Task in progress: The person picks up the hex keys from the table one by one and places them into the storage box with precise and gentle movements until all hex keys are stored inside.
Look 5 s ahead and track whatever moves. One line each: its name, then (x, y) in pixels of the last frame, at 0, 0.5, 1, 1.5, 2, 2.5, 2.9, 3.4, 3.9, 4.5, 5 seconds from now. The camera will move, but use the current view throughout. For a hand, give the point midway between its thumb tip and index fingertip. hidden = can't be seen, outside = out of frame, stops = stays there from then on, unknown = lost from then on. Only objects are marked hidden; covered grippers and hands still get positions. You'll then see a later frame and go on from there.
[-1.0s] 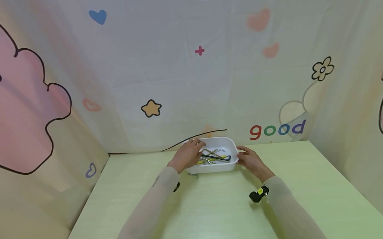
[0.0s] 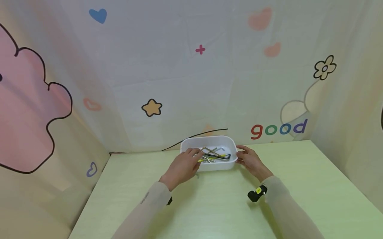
small silver hex key: (197, 175) hidden hidden hidden hidden hidden hidden hidden (198, 172) (196, 159) (200, 153)
left hand: (203, 156) (202, 166) (199, 174) (198, 174) (197, 178) (195, 181) (196, 181) (196, 179) (196, 173) (194, 160) (197, 154)

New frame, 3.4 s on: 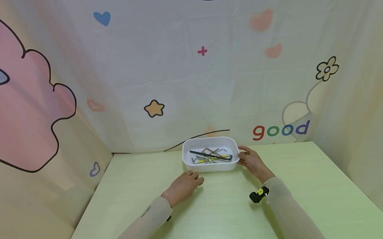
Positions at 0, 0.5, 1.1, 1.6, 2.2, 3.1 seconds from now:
small silver hex key: hidden (199, 173) (198, 159) (201, 153) (201, 148) (203, 149)
left hand: (198, 179) (198, 173) (196, 161) (199, 154) (200, 149) (203, 149)

